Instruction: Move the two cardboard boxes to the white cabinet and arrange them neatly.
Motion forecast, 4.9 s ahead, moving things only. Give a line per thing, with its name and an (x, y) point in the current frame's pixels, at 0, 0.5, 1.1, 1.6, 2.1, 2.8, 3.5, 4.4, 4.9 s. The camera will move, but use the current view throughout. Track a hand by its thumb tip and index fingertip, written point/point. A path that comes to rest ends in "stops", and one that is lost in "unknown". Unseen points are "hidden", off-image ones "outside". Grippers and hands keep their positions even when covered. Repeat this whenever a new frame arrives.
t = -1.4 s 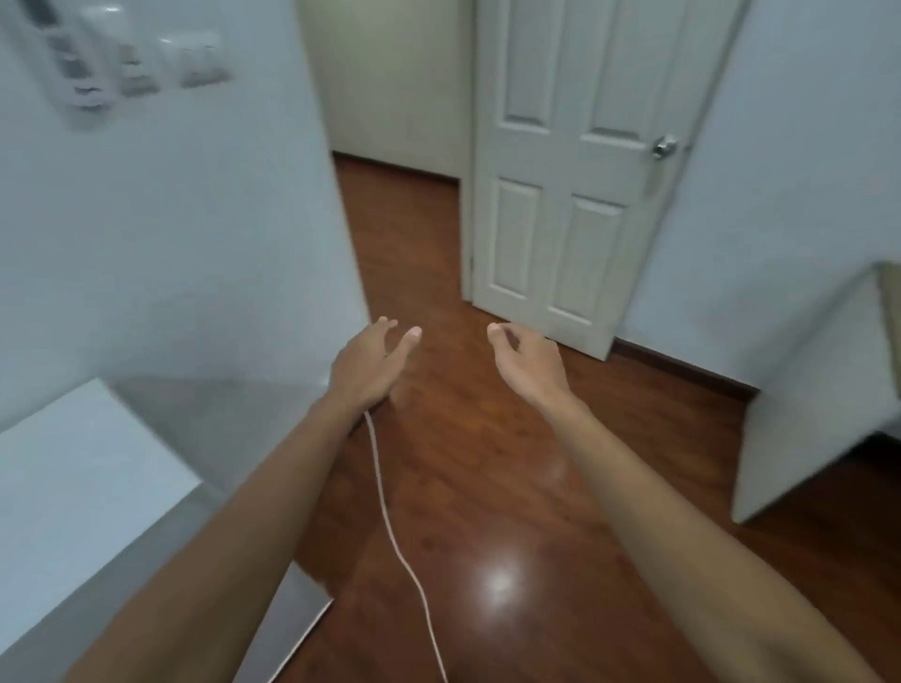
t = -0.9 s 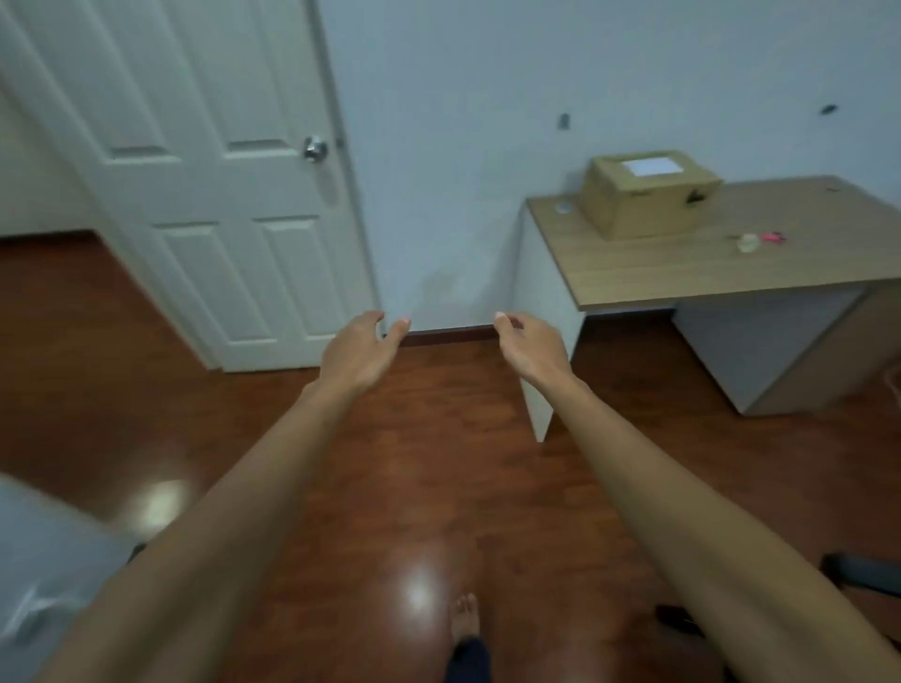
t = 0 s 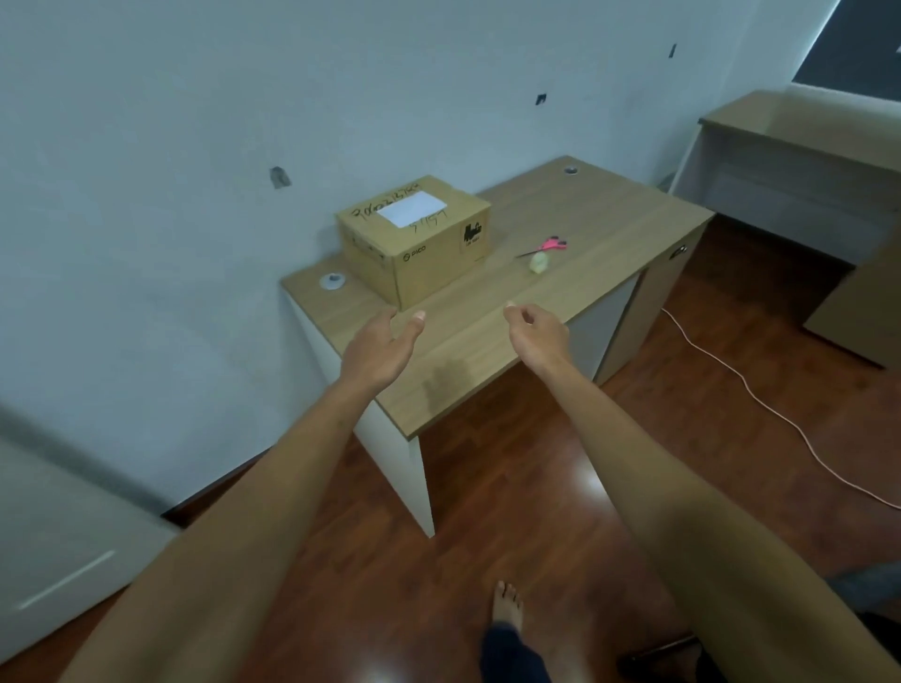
cardboard box with white label, marked 51/57: (415, 239) (415, 239) (417, 236) (417, 239) (396, 264) (268, 431) outside hidden hidden
left hand: (423, 313)/(396, 308) (423, 213)/(396, 228) (400, 210)/(362, 229) (394, 221)/(367, 237) (383, 250)/(360, 268) (300, 463)/(264, 503) unknown
right hand: (508, 304)/(504, 316) (512, 205)/(514, 218) (465, 175)/(479, 183) (452, 191)/(457, 200) (432, 206)/(435, 217) (311, 320)/(306, 325) outside unknown

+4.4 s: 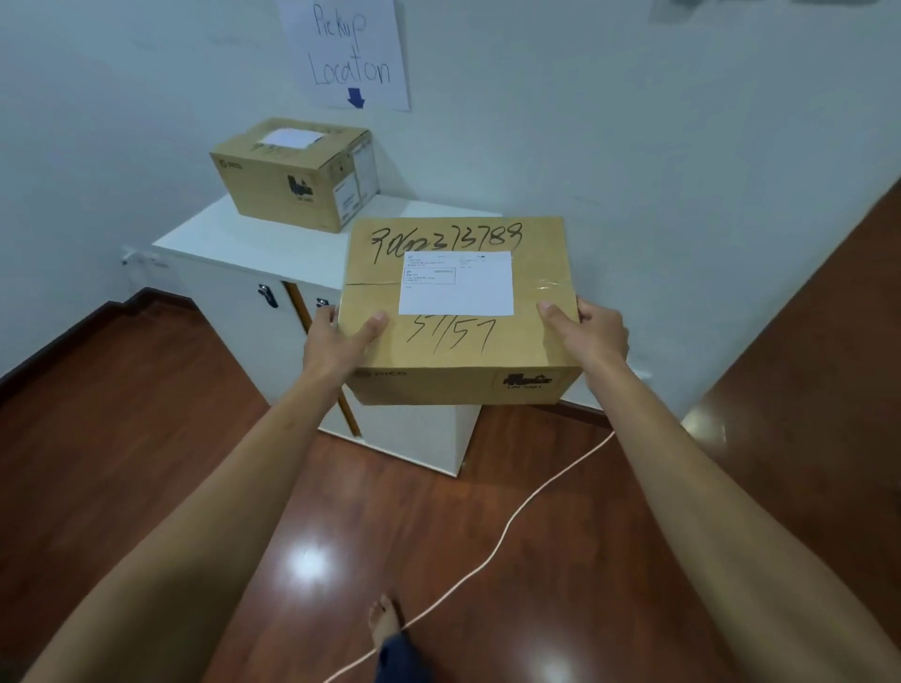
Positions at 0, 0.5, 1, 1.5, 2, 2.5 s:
cardboard box with white label, marked 51/57: (459, 308) (406, 235) (408, 199) (405, 176) (401, 171) (394, 170)
left hand: (384, 310)/(345, 306) (349, 220)/(331, 215) (360, 184)/(336, 170) (375, 167)/(371, 161) (371, 161)/(369, 155) (364, 161)/(361, 156)
right hand: (545, 294)/(551, 302) (461, 231)/(474, 241) (453, 189)/(463, 201) (451, 169)/(462, 181) (443, 164)/(454, 179) (434, 162)/(445, 177)

